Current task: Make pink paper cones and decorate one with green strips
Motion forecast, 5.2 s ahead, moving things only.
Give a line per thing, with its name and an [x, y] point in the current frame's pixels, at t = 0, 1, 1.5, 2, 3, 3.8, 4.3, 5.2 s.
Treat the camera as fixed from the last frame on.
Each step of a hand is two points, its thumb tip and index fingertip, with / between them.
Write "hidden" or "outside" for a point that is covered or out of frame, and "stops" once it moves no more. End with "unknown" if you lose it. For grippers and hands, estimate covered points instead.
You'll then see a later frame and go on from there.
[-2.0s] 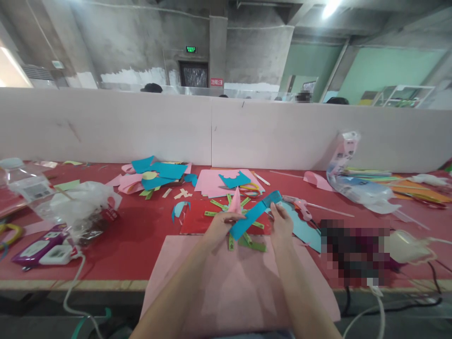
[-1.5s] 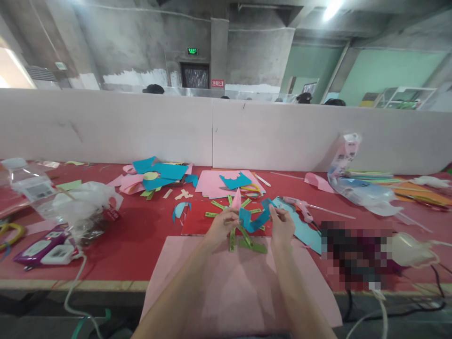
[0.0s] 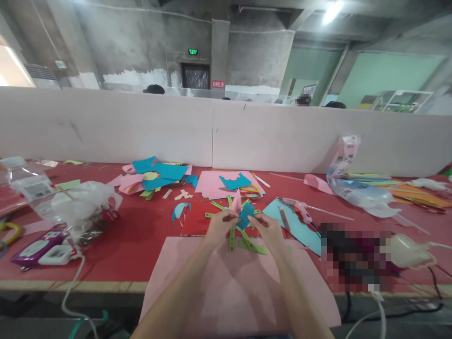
blue paper strip: [246, 216] [241, 187] [240, 182] [237, 218] [231, 214] [234, 224] [235, 225] [237, 227]
pink paper cone with green strips: [237, 203] [237, 203] [237, 203] [237, 203] [238, 200] [236, 208] [236, 208] [243, 216]
left hand: [239, 220]/[239, 219] [237, 189]/[237, 192] [237, 184]/[234, 187] [234, 211]/[233, 216] [238, 188]/[240, 190] [229, 214]/[229, 213] [233, 221]/[233, 224] [241, 222]/[241, 217]
right hand: [251, 217]/[252, 221] [244, 190]/[244, 191] [245, 185]/[244, 187] [240, 213]/[239, 214] [238, 210]/[236, 213] [240, 221]/[238, 222] [242, 223]/[241, 222] [247, 225]/[242, 227]

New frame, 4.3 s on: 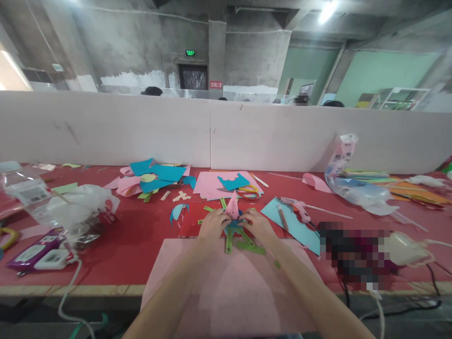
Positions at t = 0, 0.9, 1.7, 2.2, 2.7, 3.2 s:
pink paper cone with green strips: [233, 208] [239, 217] [234, 208] stops
left hand: [231, 221]/[231, 224] [238, 222]/[239, 217] [228, 216]/[230, 217] [230, 221]/[232, 222] stops

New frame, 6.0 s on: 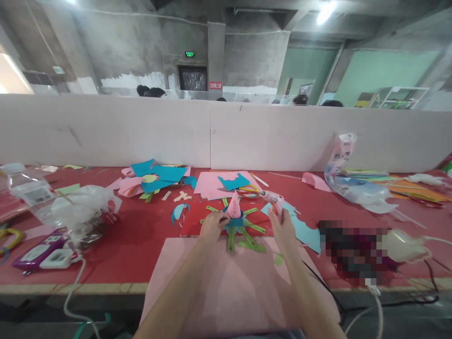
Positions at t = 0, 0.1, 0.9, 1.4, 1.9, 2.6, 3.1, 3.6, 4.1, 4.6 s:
pink hot glue gun: [277, 203] [276, 208] [263, 217] [262, 219] [264, 220] [271, 218] [291, 216] [299, 219] stops
right hand: [271, 214]/[276, 211] [271, 217]/[278, 212] [263, 228]/[269, 218] [262, 228]/[267, 218] [266, 228]/[270, 218] [268, 226]/[276, 219] [286, 221]/[293, 220] [260, 216]/[258, 212] [242, 224]/[243, 215] [242, 223]/[242, 217]

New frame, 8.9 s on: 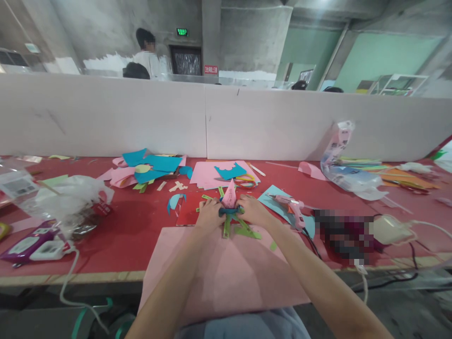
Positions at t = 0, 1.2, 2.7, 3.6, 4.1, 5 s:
right hand: [240, 213]/[239, 210] [236, 215]/[236, 212] [234, 214]/[234, 211] [239, 210]/[239, 207] [238, 208]/[239, 206] [240, 200]/[239, 200]

